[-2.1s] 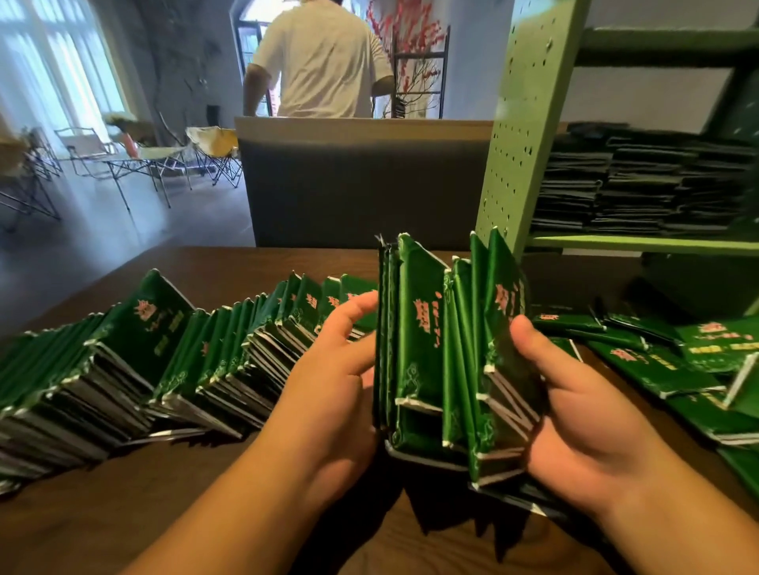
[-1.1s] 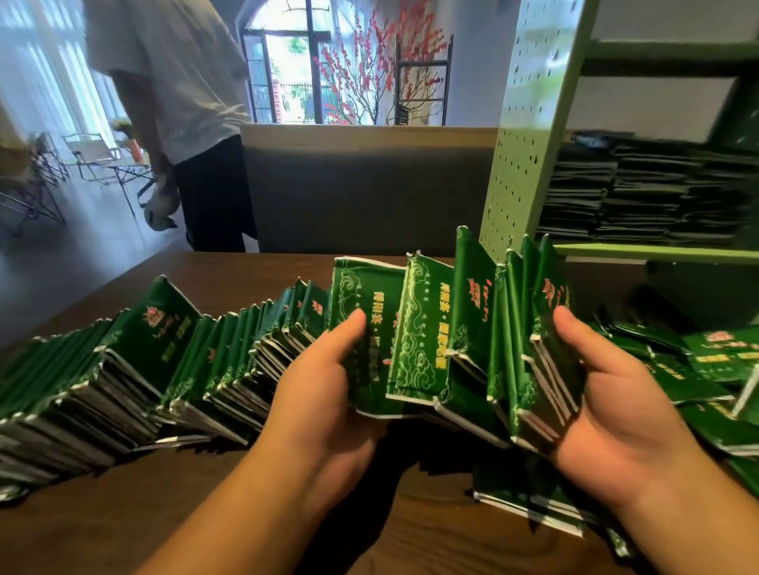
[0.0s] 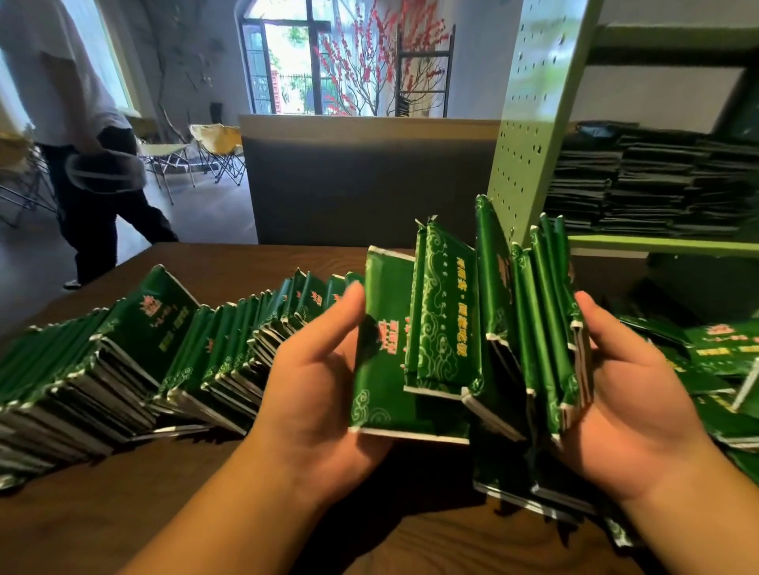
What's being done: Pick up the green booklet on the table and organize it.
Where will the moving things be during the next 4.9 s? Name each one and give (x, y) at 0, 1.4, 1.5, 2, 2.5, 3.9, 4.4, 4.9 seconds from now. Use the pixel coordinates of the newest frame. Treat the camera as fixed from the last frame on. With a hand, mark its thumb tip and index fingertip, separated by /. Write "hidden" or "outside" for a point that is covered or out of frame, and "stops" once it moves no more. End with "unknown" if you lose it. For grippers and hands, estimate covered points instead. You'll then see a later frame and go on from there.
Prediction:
stack of green booklets: (474, 332) (494, 348) (490, 351) (493, 348) (493, 360) (494, 374) (515, 368) (500, 379)
left hand: (397, 301)/(440, 290) (450, 387)/(448, 299) (447, 387)/(457, 309) (435, 339)/(467, 318) (448, 331)/(452, 318) (442, 354)/(438, 323) (434, 389)/(454, 348) (466, 401)/(452, 348)
right hand: (560, 321)/(492, 315) (523, 320)/(468, 320) (587, 329)/(496, 298) (587, 325)/(499, 300) (533, 358)/(470, 361) (542, 311)/(475, 326) unknown

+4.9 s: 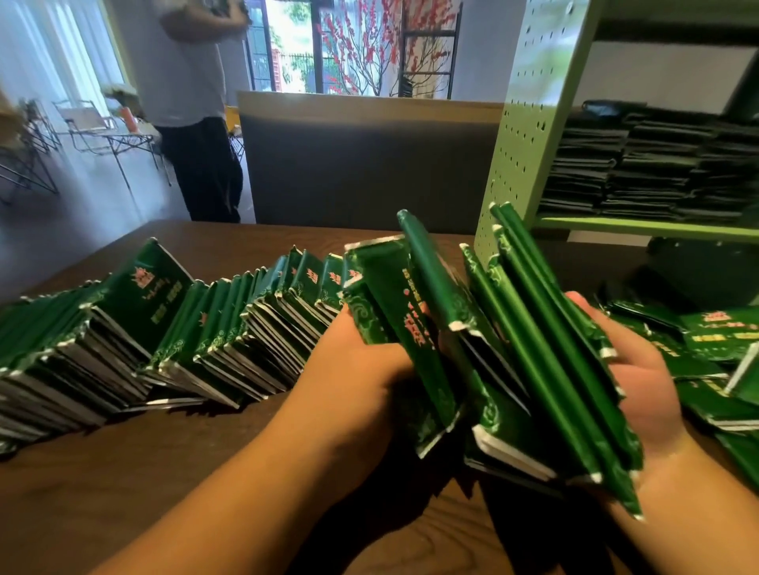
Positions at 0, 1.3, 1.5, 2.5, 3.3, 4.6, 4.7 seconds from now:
stack of green booklets: (492, 356) (464, 325) (465, 326) (470, 342) (467, 335) (465, 317) (464, 312)
left hand: (457, 375)/(446, 325) (454, 345)/(464, 308) (451, 330)/(447, 300) (461, 371)/(470, 329) (421, 311)/(453, 327) (422, 330)/(411, 291) (426, 328)/(410, 284)
right hand: (512, 317)/(434, 314) (546, 287)/(516, 291) (538, 294)/(501, 297) (565, 307)/(495, 284) (534, 297)/(503, 299) (567, 272)/(507, 265) (551, 270)/(488, 264)

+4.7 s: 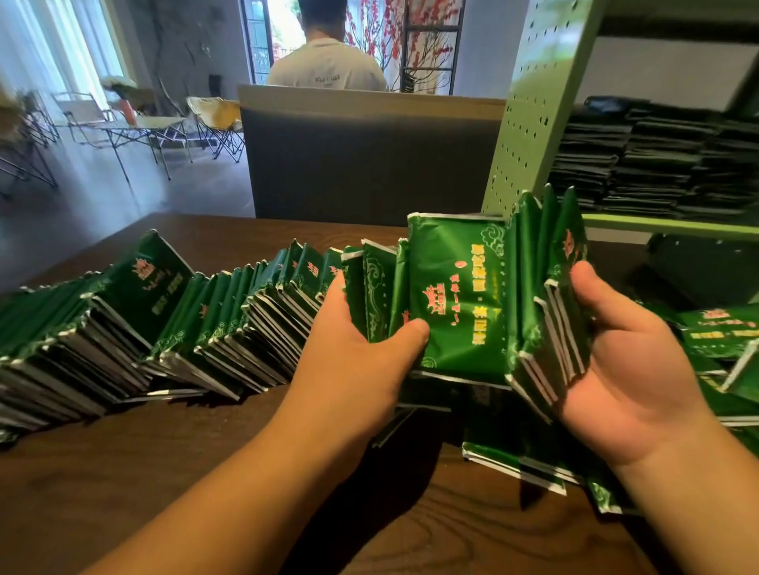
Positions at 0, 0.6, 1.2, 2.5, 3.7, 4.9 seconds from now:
stack of green booklets: (465, 306) (466, 321) (454, 314) (453, 315) (464, 301) (431, 299)
left hand: (427, 321)/(411, 277) (426, 281)/(468, 298) (419, 331)/(419, 294) (435, 319)/(418, 282) (464, 329)/(421, 275) (427, 327)/(386, 245)
right hand: (552, 265)/(489, 258) (563, 283)/(477, 262) (583, 266)/(547, 253) (500, 315)/(469, 293) (532, 311)/(475, 279) (495, 298)/(473, 278)

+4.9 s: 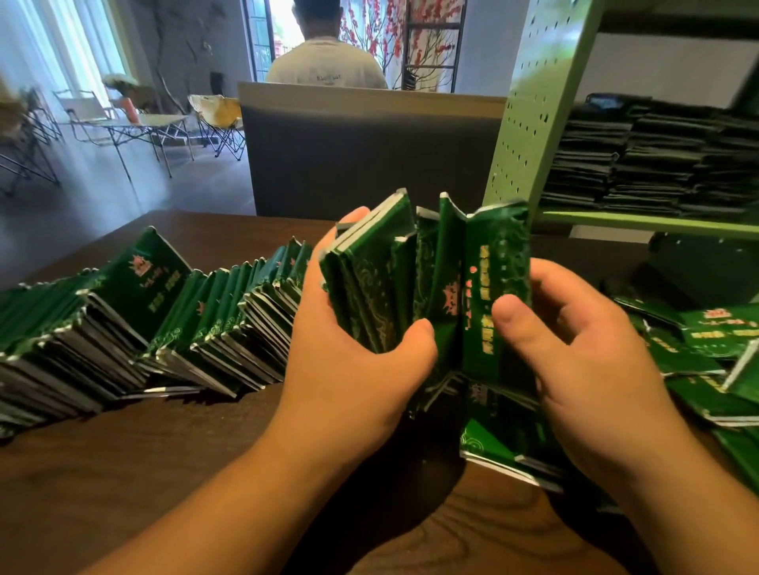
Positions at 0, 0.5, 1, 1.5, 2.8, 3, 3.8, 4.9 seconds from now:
stack of green booklets: (427, 296) (422, 322) (372, 287) (377, 295) (453, 355) (445, 360) (419, 404) (720, 295)
left hand: (423, 325)/(382, 243) (452, 322)/(432, 275) (382, 281)/(359, 261) (388, 291)/(367, 259) (431, 352)/(404, 227) (377, 383)/(403, 281) (361, 342)/(400, 325) (725, 393)/(588, 231)
right hand: (491, 296)/(470, 276) (460, 328)/(474, 279) (466, 375)/(469, 303) (538, 340)/(497, 285) (465, 350)/(468, 266) (446, 357)/(489, 232) (381, 502)/(491, 293) (643, 364)/(613, 260)

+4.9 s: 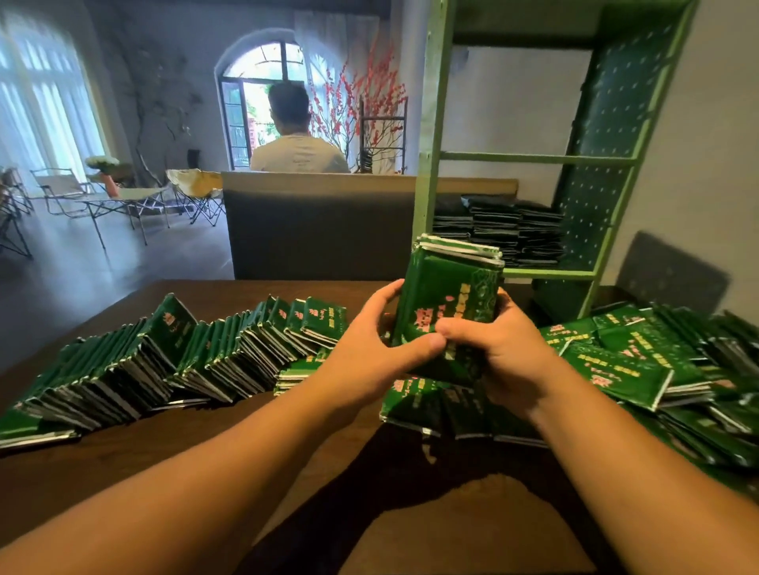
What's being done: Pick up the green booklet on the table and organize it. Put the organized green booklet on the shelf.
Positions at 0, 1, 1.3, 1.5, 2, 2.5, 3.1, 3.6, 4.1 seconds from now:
stack of green booklets: (448, 308) (536, 130) (508, 83) (489, 103) (464, 119) (462, 121) stops
left hand: (443, 345)/(415, 284) (476, 153)/(499, 162) (412, 148)/(426, 148) (388, 152)/(404, 154) (380, 157)/(401, 160) (377, 157)/(401, 162) (419, 167)/(436, 173) (533, 258)/(551, 258) (681, 497)/(700, 439)
right hand: (424, 340)/(438, 297) (528, 122)/(508, 142) (503, 72)/(496, 85) (488, 80)/(488, 101) (455, 103)/(466, 122) (478, 48)/(460, 111) (539, 60)/(529, 89) (601, 237)/(605, 220) (603, 384)/(646, 325)

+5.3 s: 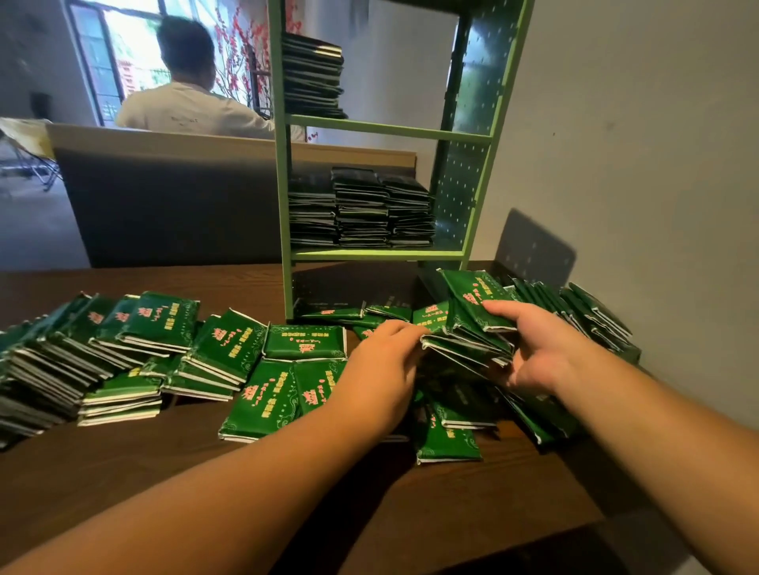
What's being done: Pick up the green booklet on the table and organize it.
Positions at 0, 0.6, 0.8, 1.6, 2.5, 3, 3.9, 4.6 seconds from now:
bunch of green booklets: (468, 326) (339, 314) (281, 304) (237, 315) (231, 323) (230, 325) (235, 307) (229, 315)
left hand: (415, 344)/(428, 326) (278, 320)/(290, 261) (188, 300)/(211, 281) (150, 313)/(144, 287) (147, 336)/(144, 314) (173, 349)/(197, 325) (184, 339)/(150, 293) (178, 356)/(176, 307)
right hand: (471, 309)/(465, 318) (358, 292)/(327, 295) (291, 284)/(269, 284) (228, 316)/(228, 298) (235, 309)/(216, 302) (229, 314)/(226, 304) (244, 311)/(224, 301) (230, 317)/(228, 303)

